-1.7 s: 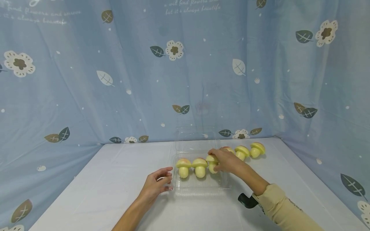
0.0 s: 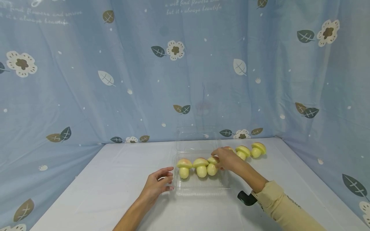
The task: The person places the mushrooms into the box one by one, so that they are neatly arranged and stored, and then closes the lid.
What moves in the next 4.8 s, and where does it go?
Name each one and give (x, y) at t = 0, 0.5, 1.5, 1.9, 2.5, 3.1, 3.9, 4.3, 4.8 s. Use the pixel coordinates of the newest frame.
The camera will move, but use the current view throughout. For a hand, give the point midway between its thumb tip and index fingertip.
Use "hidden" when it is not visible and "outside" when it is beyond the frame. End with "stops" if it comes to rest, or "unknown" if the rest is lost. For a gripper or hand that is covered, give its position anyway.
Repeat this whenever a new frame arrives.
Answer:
right hand: (213, 163) (214, 159) (230, 150) (240, 145) (250, 142) (255, 144) (255, 150) (257, 152) (258, 153)

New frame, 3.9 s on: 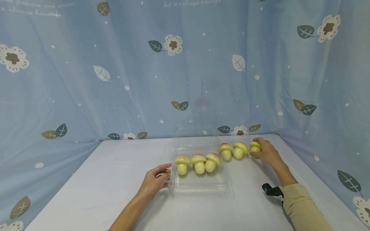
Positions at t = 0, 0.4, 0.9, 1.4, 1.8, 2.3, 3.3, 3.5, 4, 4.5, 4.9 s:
yellow mushroom with red-tinged cap: (256, 148) (256, 149) (256, 149) (256, 149) (256, 150) (256, 148) (247, 142) (244, 143) (235, 145) (227, 149) (222, 151)
right hand: (253, 147) (254, 149) (255, 150) (255, 150) (255, 150) (255, 149) (245, 141) (241, 143) (232, 145) (224, 149) (219, 152)

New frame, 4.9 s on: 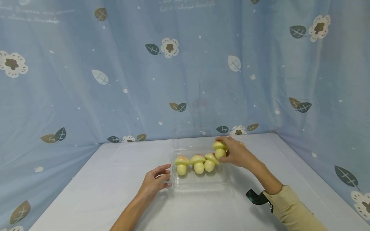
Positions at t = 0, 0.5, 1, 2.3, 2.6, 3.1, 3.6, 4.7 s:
yellow mushroom with red-tinged cap: (220, 150) (211, 155) (199, 163) (182, 171) (180, 174) (180, 177) stops
right hand: (217, 151) (208, 157) (195, 165) (178, 173) (178, 174) (179, 174) (180, 175) (223, 143)

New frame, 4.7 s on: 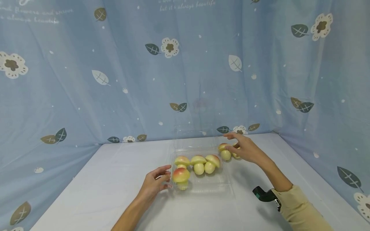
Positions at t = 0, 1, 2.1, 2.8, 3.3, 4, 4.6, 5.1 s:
right hand: (224, 143) (235, 142) (236, 149) (239, 150) (238, 151) (238, 151) (238, 151) (241, 148)

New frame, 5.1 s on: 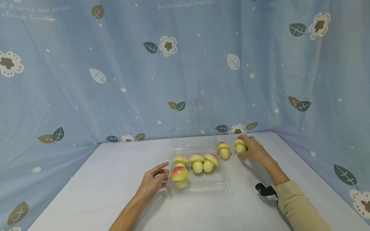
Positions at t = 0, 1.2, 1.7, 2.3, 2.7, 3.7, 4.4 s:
yellow mushroom with red-tinged cap: (241, 146) (221, 144) (213, 152) (205, 159) (200, 166) (197, 171) (197, 174)
right hand: (239, 146) (219, 147) (211, 155) (203, 161) (198, 168) (196, 174) (198, 173)

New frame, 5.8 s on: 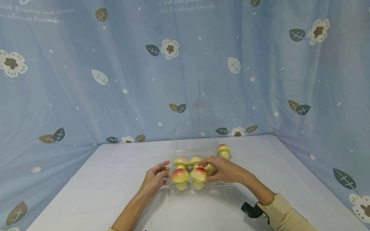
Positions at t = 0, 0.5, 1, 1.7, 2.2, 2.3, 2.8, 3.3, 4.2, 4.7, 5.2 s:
right hand: (201, 176) (201, 176) (206, 165) (218, 155) (223, 152) (224, 152) (224, 151) (221, 152) (223, 152) (224, 153) (227, 153)

